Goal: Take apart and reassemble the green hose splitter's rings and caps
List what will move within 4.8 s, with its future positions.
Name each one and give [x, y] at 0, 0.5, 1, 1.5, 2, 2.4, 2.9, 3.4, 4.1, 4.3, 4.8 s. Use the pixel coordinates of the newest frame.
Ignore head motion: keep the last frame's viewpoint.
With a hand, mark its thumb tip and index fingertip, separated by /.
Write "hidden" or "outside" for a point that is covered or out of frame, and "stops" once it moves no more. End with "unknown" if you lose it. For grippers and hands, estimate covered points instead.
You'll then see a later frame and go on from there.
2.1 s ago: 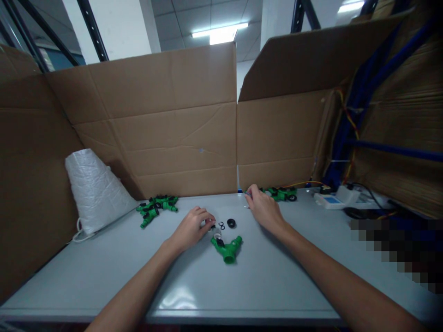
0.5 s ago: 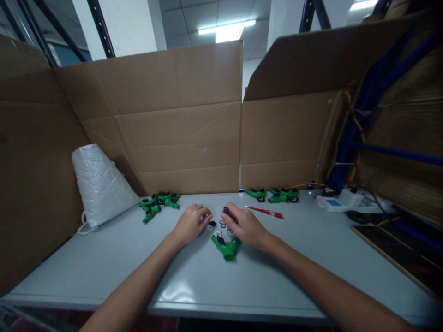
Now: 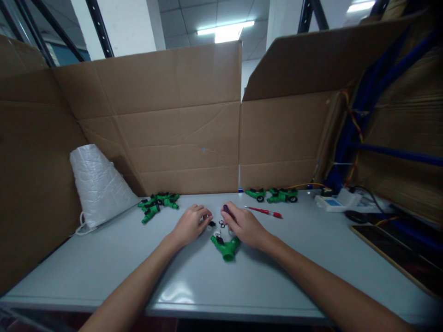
purple-handled screwdriver: [226, 211] [230, 218] [243, 215] hidden hidden hidden hidden hidden hidden hidden hidden
left hand: [212, 218]/[213, 221] [212, 215]/[212, 218] [205, 208]/[204, 213] [205, 209]/[204, 213] [206, 210]/[205, 214] [207, 211]/[207, 215] [208, 211]/[208, 215] [210, 212]/[209, 216] [220, 248]/[224, 233] [223, 253]/[228, 240] [229, 256]/[230, 245]
right hand: [223, 215]/[224, 218] [229, 220]/[233, 219] [243, 216]/[246, 217] [225, 227]/[220, 226] [223, 233]/[224, 234] [226, 231]/[227, 233] [225, 234]/[225, 235] [227, 233]/[228, 238] [232, 230]/[230, 235] [230, 229]/[229, 235] [237, 227]/[235, 232]

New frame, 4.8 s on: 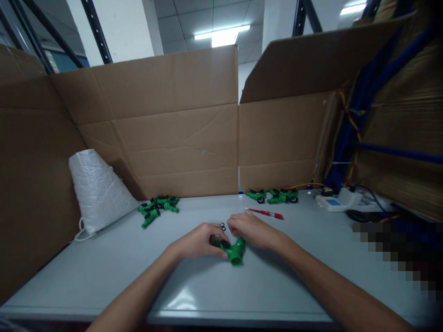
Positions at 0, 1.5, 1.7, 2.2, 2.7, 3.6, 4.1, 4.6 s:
purple-handled screwdriver: hidden hidden hidden [248, 228] [249, 228] [249, 229] [251, 224] [255, 218]
left hand: [230, 260]/[231, 249] [231, 257]/[230, 246] [231, 256]/[230, 245] [232, 259]/[230, 247] [232, 255]/[229, 246] [227, 247]/[224, 238] [226, 248]/[227, 238] [223, 244]/[221, 232]
right hand: [237, 230]/[235, 235] [240, 224]/[239, 226] [244, 222]/[241, 225] [248, 222]/[244, 224] [246, 221]/[244, 223] [242, 215]/[238, 216] [226, 224]/[226, 226] [224, 232]/[223, 231]

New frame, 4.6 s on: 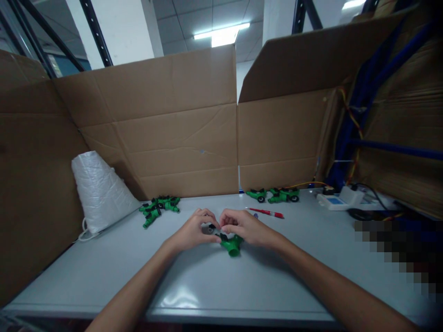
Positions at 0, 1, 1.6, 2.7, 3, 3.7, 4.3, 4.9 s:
purple-handled screwdriver: [255, 217] [255, 217] [255, 217] [244, 208] [237, 201] [236, 204] [236, 200] [227, 206]
left hand: [223, 243]/[221, 231] [227, 249]/[225, 239] [227, 249]/[222, 240] [217, 224]/[214, 232] [224, 239]/[219, 234] [227, 239]/[224, 233] [231, 242]/[229, 237] [232, 244]/[225, 240]
right hand: [224, 231]/[223, 230] [226, 237]/[225, 238] [223, 236]/[226, 237] [244, 211]/[242, 204] [237, 203]/[234, 192] [234, 206]/[234, 200] [235, 202]/[236, 197] [227, 211]/[228, 203]

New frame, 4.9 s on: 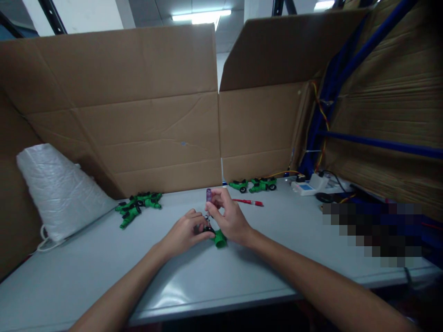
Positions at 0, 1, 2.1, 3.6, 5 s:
right hand: [209, 205]/[210, 197] [206, 212]/[206, 203] [206, 212]/[207, 204] [201, 211]/[202, 209] [203, 205]/[207, 208]

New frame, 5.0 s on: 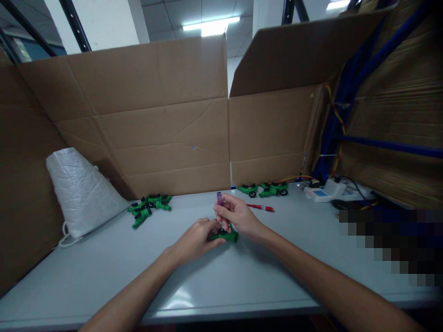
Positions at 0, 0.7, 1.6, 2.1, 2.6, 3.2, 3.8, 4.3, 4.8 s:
right hand: [214, 207]/[218, 211] [217, 205]/[220, 207] [217, 207]/[219, 210] [220, 201]/[214, 211] [222, 199]/[219, 209] [227, 193]/[221, 214] [223, 199]/[221, 208] [224, 197]/[219, 207] [223, 196]/[213, 202]

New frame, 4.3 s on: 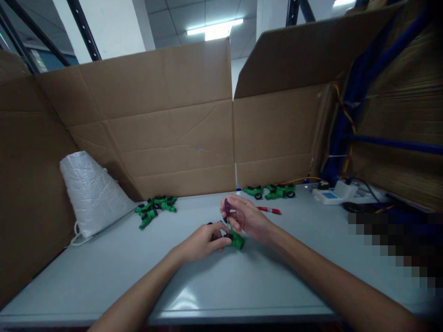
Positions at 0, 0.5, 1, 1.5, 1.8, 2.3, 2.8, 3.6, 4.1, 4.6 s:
right hand: [229, 198]/[224, 209] [229, 198]/[219, 203] [223, 210]/[224, 204] [225, 203]/[221, 206] [223, 207]/[226, 205] [224, 206]/[223, 208] [222, 208]/[226, 207] [226, 203]/[221, 214] [222, 209]/[225, 219] [220, 212]/[230, 218]

